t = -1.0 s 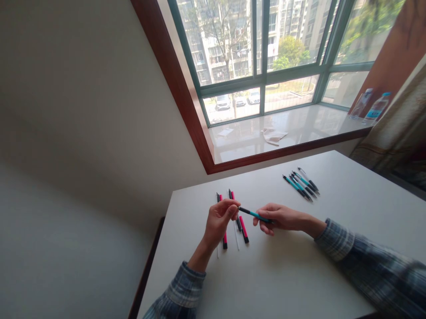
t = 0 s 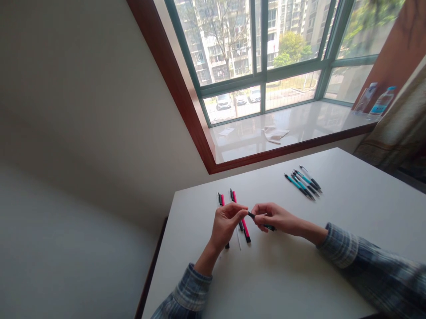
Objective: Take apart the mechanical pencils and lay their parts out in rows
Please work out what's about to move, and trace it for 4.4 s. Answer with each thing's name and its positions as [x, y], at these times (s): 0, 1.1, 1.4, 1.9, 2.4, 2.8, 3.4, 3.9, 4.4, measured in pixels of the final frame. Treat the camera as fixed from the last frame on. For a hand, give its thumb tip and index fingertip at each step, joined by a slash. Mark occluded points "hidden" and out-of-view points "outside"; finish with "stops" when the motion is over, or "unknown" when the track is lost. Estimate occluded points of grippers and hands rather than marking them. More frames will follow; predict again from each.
teal pencil barrel with black grip: [263, 223] [267, 210] [267, 210] [265, 211] [263, 206] [252, 181] [248, 184] [263, 202] [255, 221]
black pencil top section with clip: [252, 215] [260, 210] [260, 209] [258, 210] [258, 206] [248, 180] [244, 183] [253, 186] [247, 211]
small silver pencil cap: [247, 212] [252, 214] [253, 213] [253, 211] [255, 209] [245, 183] [241, 185] [244, 185] [247, 186]
left hand: [249, 212]/[248, 212] [252, 215]/[251, 215] [253, 216]/[255, 215] [256, 217]/[256, 217] [241, 210]/[243, 204] [232, 206]/[236, 203] [230, 205]/[235, 202] [240, 204]/[240, 197] [244, 208]/[251, 208]
right hand: [255, 218]/[256, 222] [254, 217]/[255, 215] [253, 217]/[253, 215] [251, 216]/[252, 215] [260, 211]/[257, 212] [247, 185]/[248, 186] [243, 185]/[243, 184] [254, 190]/[246, 189] [255, 217]/[248, 226]

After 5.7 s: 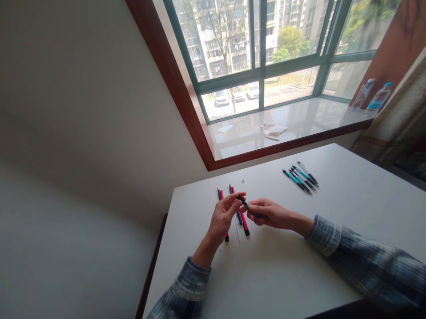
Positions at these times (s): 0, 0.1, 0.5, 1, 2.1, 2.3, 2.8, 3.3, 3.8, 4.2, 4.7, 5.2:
teal pencil barrel with black grip: [252, 212] [252, 212] [253, 213] [251, 208] [253, 213] [255, 214] [252, 207] [257, 213] [253, 206] [255, 207] [256, 204] [258, 202]
black pencil top section with clip: [242, 200] [241, 201] [239, 203] [239, 203] [239, 204] [240, 204] [240, 201] [239, 202] [238, 200] [230, 193] [231, 204] [233, 206]
left hand: [242, 201]/[244, 196] [243, 202]/[242, 200] [246, 203]/[238, 206] [248, 204]/[240, 207] [246, 202]/[239, 206] [247, 203]/[240, 206] [248, 202]/[240, 207] [247, 201]/[240, 205] [244, 200]/[241, 199] [228, 192]/[228, 188] [245, 200]/[244, 199] [247, 201]/[248, 203]

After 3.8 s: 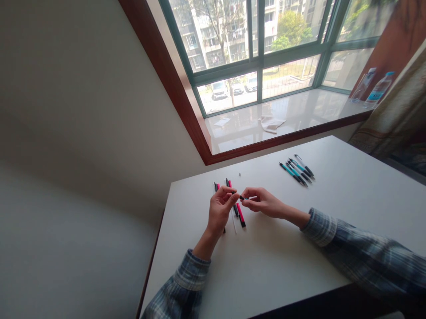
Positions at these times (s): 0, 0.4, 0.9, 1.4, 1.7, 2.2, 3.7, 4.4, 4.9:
teal pencil barrel with black grip: [248, 200] [250, 201] [252, 198] [253, 196] [254, 195] [260, 196] [256, 194] [251, 194] [251, 195]
black pencil top section with clip: [233, 194] [225, 187] [226, 199] [228, 201] [202, 191] [213, 193] stops
thin white inner tube: hidden [236, 194] [240, 193] [239, 195] [223, 185] [233, 190] [240, 187] stops
left hand: [239, 194]/[236, 193] [222, 187]/[223, 182] [240, 194]/[240, 194] [242, 196]/[243, 197] [214, 182]/[216, 186] [225, 184]/[226, 188] stops
right hand: [243, 203]/[244, 203] [243, 200]/[241, 205] [244, 196]/[243, 204] [244, 199]/[245, 208] [244, 198]/[243, 199] stops

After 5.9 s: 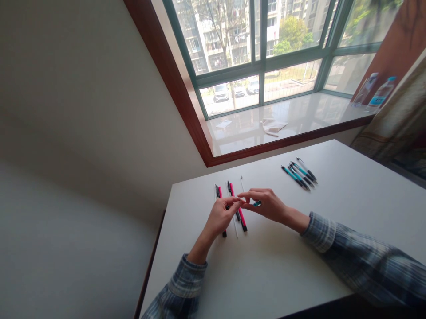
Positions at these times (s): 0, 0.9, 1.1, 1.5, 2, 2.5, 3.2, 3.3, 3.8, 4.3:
teal pencil barrel with black grip: [257, 204] [256, 184] [257, 187] [255, 188] [254, 188] [253, 183] [239, 196] [240, 196] [242, 196] [244, 195]
black pencil top section with clip: hidden hidden hidden hidden hidden hidden [219, 203] [219, 203] [220, 205] [226, 208]
left hand: [244, 202]/[247, 203] [244, 205]/[244, 200] [243, 205]/[243, 199] [239, 202]/[241, 197] [223, 198]/[228, 191] [226, 196]/[228, 189] [234, 197]/[233, 198] [235, 198]/[233, 198] [237, 200]/[235, 202] [243, 205]/[239, 206]
right hand: [242, 206]/[238, 198] [249, 188]/[247, 183] [251, 188]/[250, 189] [249, 188]/[246, 189] [249, 188]/[246, 189] [253, 187]/[244, 181] [242, 198]/[237, 190] [243, 197]/[238, 190] [244, 195]/[241, 185] [244, 193]/[244, 189]

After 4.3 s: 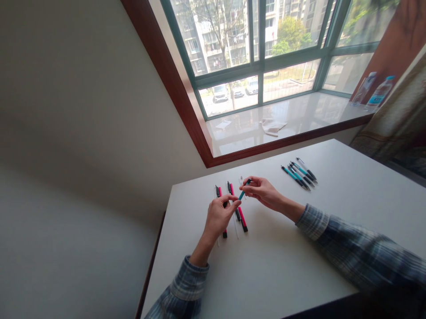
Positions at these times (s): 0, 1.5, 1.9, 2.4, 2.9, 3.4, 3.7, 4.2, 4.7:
teal pencil barrel with black grip: [244, 191] [252, 190] [249, 188] [248, 189] [246, 186] stops
black pencil top section with clip: [226, 205] [221, 202] [221, 202] [220, 202] [229, 205] [220, 201] [220, 198] [220, 193] [232, 199]
left hand: [242, 202]/[239, 203] [237, 197]/[234, 200] [236, 198]/[233, 200] [236, 198]/[233, 199] [243, 204]/[241, 205] [232, 196]/[232, 195] [228, 193]/[230, 190] [222, 193]/[225, 187] [238, 200]/[229, 179]
right hand: [243, 190]/[243, 186] [251, 190]/[247, 190] [252, 194]/[245, 194] [253, 193]/[245, 195] [244, 207]/[243, 203] [249, 187]/[248, 187] [249, 189]/[246, 191] [248, 186]/[243, 187] [241, 198]/[238, 197]

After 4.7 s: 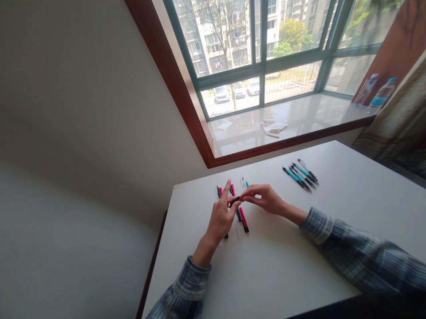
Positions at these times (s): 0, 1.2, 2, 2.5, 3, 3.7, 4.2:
black pencil top section with clip: [234, 200] [238, 196] [235, 192] [239, 196] [241, 202] [241, 181] [240, 183]
left hand: [240, 201]/[231, 180] [234, 195]/[233, 191] [234, 197]/[234, 196] [240, 203]/[242, 203] [240, 204]/[244, 189] [229, 198]/[225, 178] [229, 198]/[226, 178]
right hand: [243, 200]/[240, 198] [244, 198]/[245, 199] [245, 196]/[244, 193] [243, 202]/[240, 197] [242, 204]/[240, 198] [246, 186]/[240, 178] [246, 187]/[239, 179]

